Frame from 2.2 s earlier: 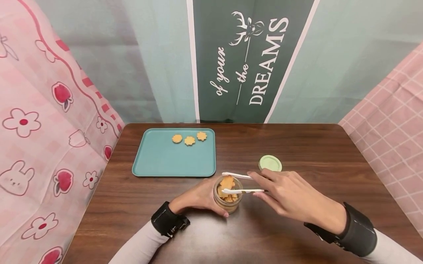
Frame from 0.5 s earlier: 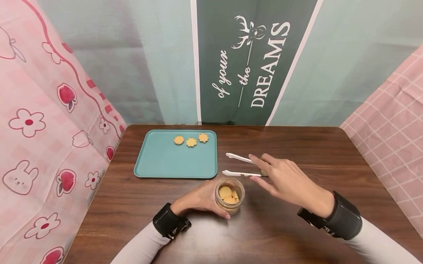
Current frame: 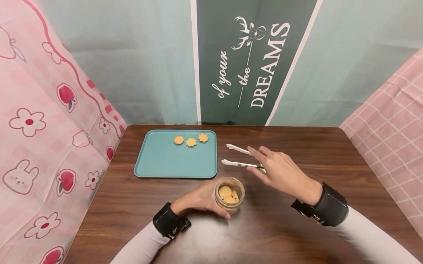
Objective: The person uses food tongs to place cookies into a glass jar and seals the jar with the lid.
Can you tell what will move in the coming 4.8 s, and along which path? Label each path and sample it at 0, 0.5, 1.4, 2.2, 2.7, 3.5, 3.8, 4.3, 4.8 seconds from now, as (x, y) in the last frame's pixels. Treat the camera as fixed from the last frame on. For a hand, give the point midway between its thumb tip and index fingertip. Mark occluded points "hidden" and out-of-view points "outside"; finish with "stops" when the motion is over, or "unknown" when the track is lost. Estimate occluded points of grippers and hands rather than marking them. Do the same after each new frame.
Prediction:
white food tongs: (245, 158) (240, 153) (232, 145) (225, 142) (222, 141) (217, 140) (217, 140) stops
right hand: (253, 160) (250, 155) (240, 145) (234, 143) (229, 142) (225, 143) (225, 143) (223, 143) (221, 143)

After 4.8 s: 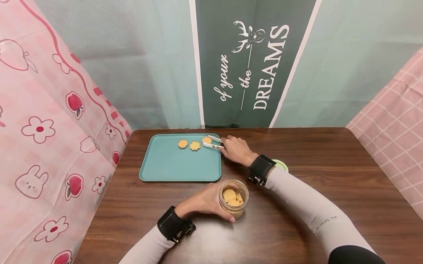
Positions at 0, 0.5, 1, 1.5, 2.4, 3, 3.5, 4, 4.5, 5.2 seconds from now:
white food tongs: (217, 143) (217, 143) (217, 144) (221, 143) (225, 145) (230, 147) (235, 150) (239, 154) (245, 161) (251, 180)
flower-shaped cookie: (207, 141) (207, 141) (208, 141) (211, 141) (215, 142) (218, 143) (222, 147) (224, 151) (229, 157) (234, 178)
right hand: (225, 146) (225, 147) (226, 147) (230, 146) (236, 149) (240, 150) (245, 154) (250, 158) (256, 164) (264, 182)

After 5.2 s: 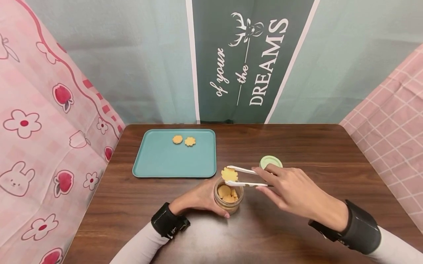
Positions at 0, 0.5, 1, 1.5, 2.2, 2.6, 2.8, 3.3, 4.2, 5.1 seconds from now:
white food tongs: (248, 177) (251, 185) (252, 187) (252, 181) (251, 165) (250, 160) (249, 157) (242, 156) (234, 150) (226, 147)
flower-shaped cookie: (229, 175) (231, 182) (228, 193) stops
right hand: (260, 180) (262, 187) (262, 188) (261, 182) (262, 167) (261, 162) (259, 160) (252, 159) (243, 151) (234, 149)

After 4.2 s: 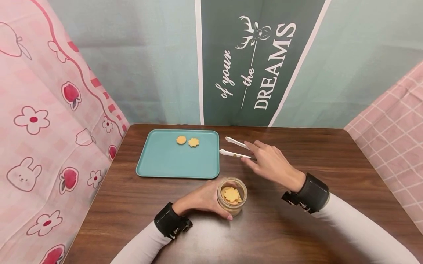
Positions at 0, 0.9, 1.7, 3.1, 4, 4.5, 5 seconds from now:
white food tongs: (239, 150) (231, 147) (220, 147) (207, 147) (205, 145) (209, 145) (213, 144)
flower-shaped cookie: (194, 142) (194, 142) (194, 142) (194, 142) (195, 142) (199, 143) (203, 142)
right hand: (248, 151) (239, 149) (226, 149) (214, 151) (213, 149) (218, 151) (223, 150)

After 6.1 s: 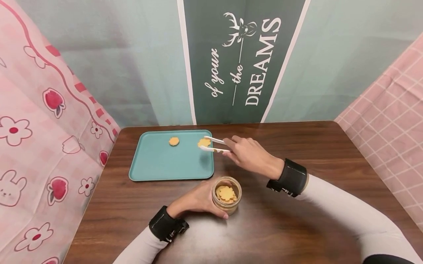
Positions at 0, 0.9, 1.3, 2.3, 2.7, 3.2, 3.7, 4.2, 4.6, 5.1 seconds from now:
white food tongs: (217, 145) (237, 160) (241, 169) (247, 188) (248, 181) (243, 164) (233, 154) (224, 149) (218, 146) (211, 143)
flower-shaped cookie: (204, 143) (219, 157) (223, 166) (225, 194) stops
right hand: (228, 150) (248, 164) (255, 171) (258, 189) (258, 182) (254, 166) (243, 157) (233, 151) (226, 148) (218, 144)

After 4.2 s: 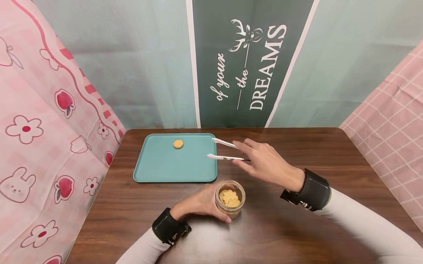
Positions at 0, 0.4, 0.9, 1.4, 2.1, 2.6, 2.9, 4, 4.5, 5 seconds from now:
white food tongs: (229, 151) (223, 149) (216, 146) (210, 145) (203, 145) (197, 147) (194, 146) stops
right hand: (238, 154) (231, 150) (223, 147) (217, 145) (209, 147) (203, 149) (201, 149) (197, 148) (198, 149) (201, 150)

